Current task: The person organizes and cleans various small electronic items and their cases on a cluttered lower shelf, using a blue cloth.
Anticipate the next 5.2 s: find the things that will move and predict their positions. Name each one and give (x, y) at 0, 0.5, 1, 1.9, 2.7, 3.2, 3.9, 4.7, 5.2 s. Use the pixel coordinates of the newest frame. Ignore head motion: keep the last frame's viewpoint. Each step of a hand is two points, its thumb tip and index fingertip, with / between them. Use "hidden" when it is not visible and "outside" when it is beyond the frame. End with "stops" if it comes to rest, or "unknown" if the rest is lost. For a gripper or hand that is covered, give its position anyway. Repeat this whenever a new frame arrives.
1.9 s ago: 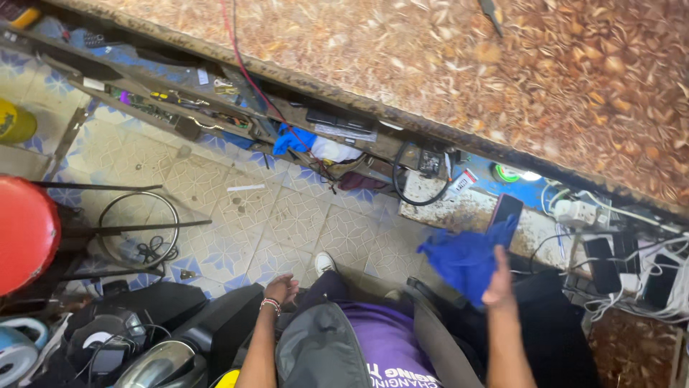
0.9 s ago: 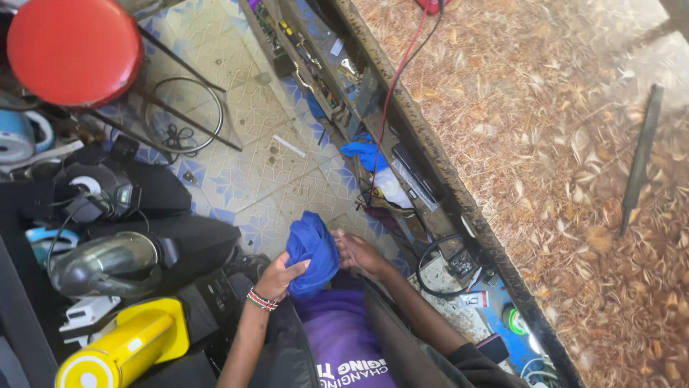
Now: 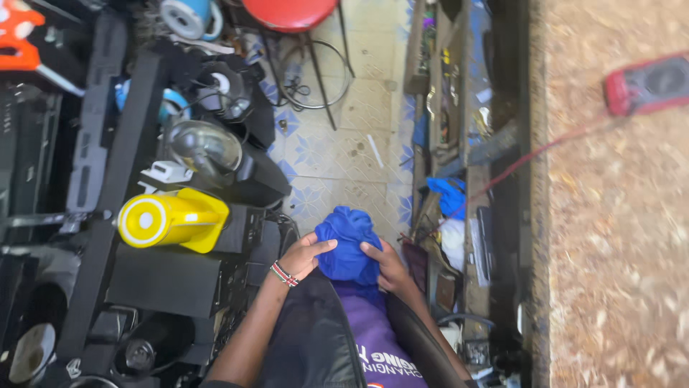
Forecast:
blue cloth: (347, 246) (298, 160) (271, 81) outside outside outside outside outside outside
red stool with curved metal backrest: (291, 13) (291, 13) (291, 13) (292, 6) (295, 9) (299, 1) (295, 2) (291, 2) (287, 0)
left hand: (339, 250)/(343, 239) (258, 150)/(258, 168) (286, 83)/(285, 89) outside outside outside outside outside outside
right hand: (359, 250)/(357, 242) (336, 161)/(331, 165) (298, 74)/(282, 88) outside outside outside outside outside outside

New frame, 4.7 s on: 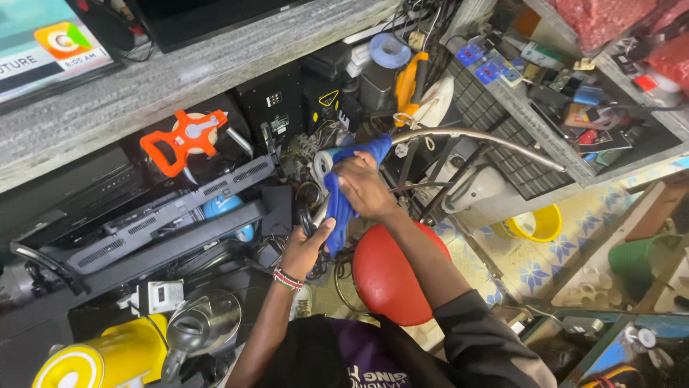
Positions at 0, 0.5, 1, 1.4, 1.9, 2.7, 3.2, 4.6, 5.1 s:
blue cloth: (344, 189) (377, 172) (492, 173) (528, 205) (497, 188) (456, 134) (442, 149) (448, 186) (483, 157)
red stool with curved metal backrest: (398, 267) (405, 263) (413, 267) (415, 270) (418, 268) (403, 258) (420, 252) hidden hidden
small black cable loop: (307, 221) (303, 212) (301, 211) (299, 212) (300, 208) (304, 215) (296, 219) hidden hidden
left hand: (334, 225)/(332, 247) (321, 209)/(321, 202) (317, 209)/(323, 201) (318, 209)/(323, 204) (318, 209)/(322, 202) (321, 215)/(321, 201) (314, 214)/(316, 209) unknown
right hand: (337, 188)/(332, 184) (383, 135)/(384, 144) (483, 150)/(508, 152) (544, 169)/(563, 197) (530, 166)/(521, 158) (440, 169)/(463, 137) (448, 149)/(440, 157) (453, 175)/(468, 169) (469, 162)/(480, 152)

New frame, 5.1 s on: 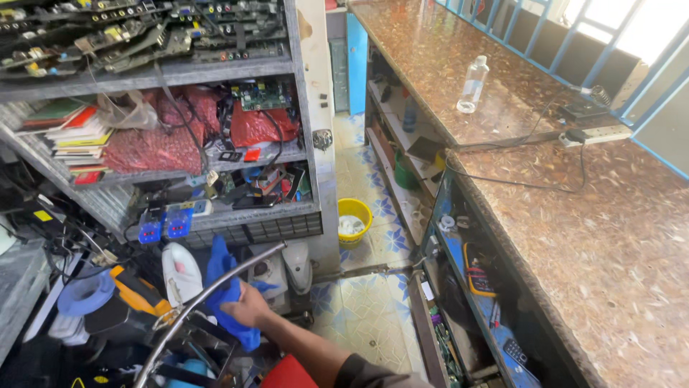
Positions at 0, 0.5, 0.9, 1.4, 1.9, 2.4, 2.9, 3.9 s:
blue cloth: (228, 291) (245, 335) (250, 352) (261, 362) outside outside outside outside
right hand: (223, 307)/(222, 290) (242, 327)/(238, 328) (257, 345)/(254, 342) (272, 372)/(268, 359) outside outside outside outside

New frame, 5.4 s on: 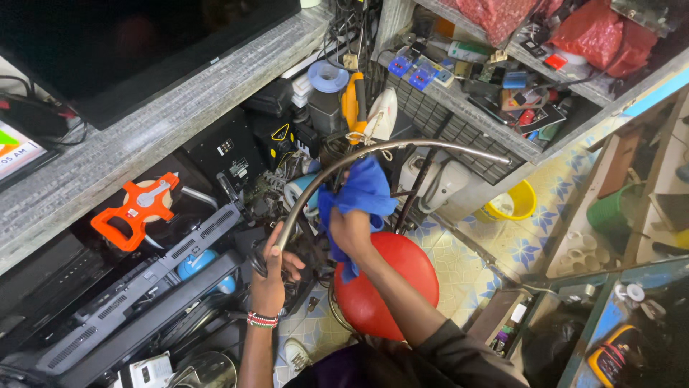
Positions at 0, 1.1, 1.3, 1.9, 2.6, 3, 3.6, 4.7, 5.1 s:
blue cloth: (358, 202) (341, 207) (344, 217) (372, 202) (410, 196) (461, 156) (251, 219) (368, 289) (389, 242)
red stool with curved metal backrest: (386, 280) (377, 282) (378, 285) (380, 281) (387, 282) (383, 281) (379, 280) (378, 265) (375, 267)
right hand: (331, 205)/(329, 204) (314, 206)/(328, 190) (334, 216)/(342, 202) (366, 194)/(365, 200) (404, 183)/(411, 185) (435, 139)/(449, 135) (260, 238)/(269, 218) (337, 340)/(323, 304) (380, 245)/(386, 231)

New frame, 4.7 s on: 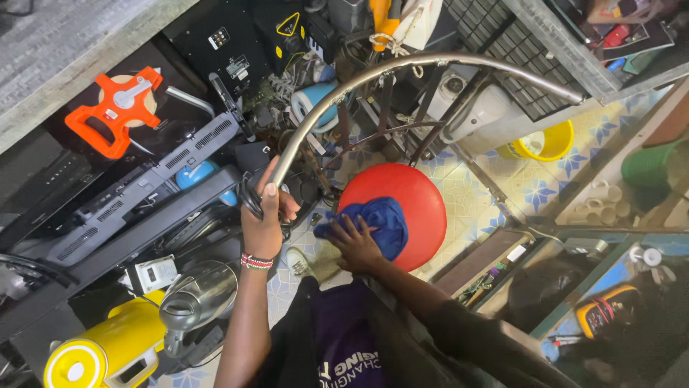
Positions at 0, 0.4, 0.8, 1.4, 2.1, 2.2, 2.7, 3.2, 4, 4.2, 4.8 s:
blue cloth: (374, 224) (404, 177) (428, 193) (413, 259) (376, 271) (381, 271) (408, 289) (425, 317) (504, 334) (461, 316) (407, 288)
red stool with curved metal backrest: (392, 213) (388, 215) (393, 215) (392, 214) (399, 221) (402, 220) (424, 238) (445, 265) (502, 278) (493, 275) (490, 275)
small black cable loop: (251, 197) (248, 197) (247, 200) (230, 195) (265, 150) (271, 158) (317, 195) (380, 257) (438, 286) (415, 289) (402, 327)
left hand: (269, 189)/(277, 164) (268, 192)/(273, 167) (268, 193)/(274, 169) (264, 182)/(273, 167) (303, 167)/(310, 150) (312, 178)/(320, 159) (367, 233)/(373, 200) (441, 325)/(440, 284) (485, 349)/(472, 310) (466, 337)/(453, 303) outside/(424, 384)
right hand: (335, 268)/(324, 234) (393, 179)/(402, 164) (439, 195)/(445, 207) (422, 249)/(407, 258) (391, 260)/(377, 254) (398, 260)/(392, 251) (429, 278)/(422, 273) (444, 306)/(437, 295) (526, 326)/(517, 335) (498, 327)/(480, 335) (424, 307)/(416, 309)

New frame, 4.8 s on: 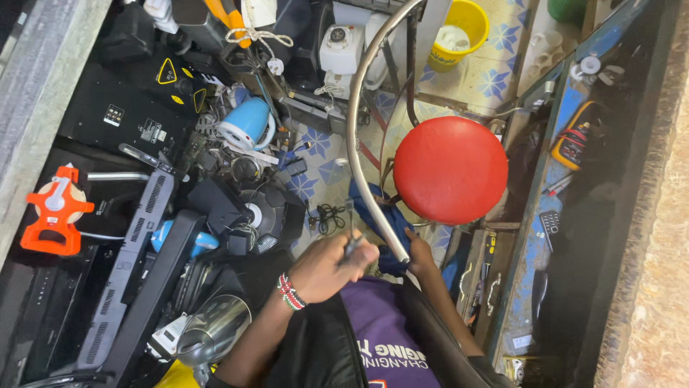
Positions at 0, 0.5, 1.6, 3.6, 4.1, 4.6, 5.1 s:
blue cloth: (382, 224) hidden (311, 257) (320, 285) (226, 255) (239, 210) (219, 179)
coiled black power cord: (327, 219) (327, 219) (327, 219) (305, 200) (243, 179) (230, 186) (224, 162)
small black cable loop: (352, 246) (419, 266) (366, 215) stops
left hand: (378, 257)/(368, 273) (424, 279)/(424, 302) (326, 275)/(321, 260) (326, 296)/(325, 298) (225, 254)/(231, 256) (239, 205)/(242, 195) (230, 182)/(232, 170)
right hand: (404, 231)/(402, 238) (423, 255)/(421, 263) (321, 254)/(321, 263) (309, 191)/(311, 196) (246, 171)/(253, 174) (219, 184)/(233, 187) (212, 164)/(211, 138)

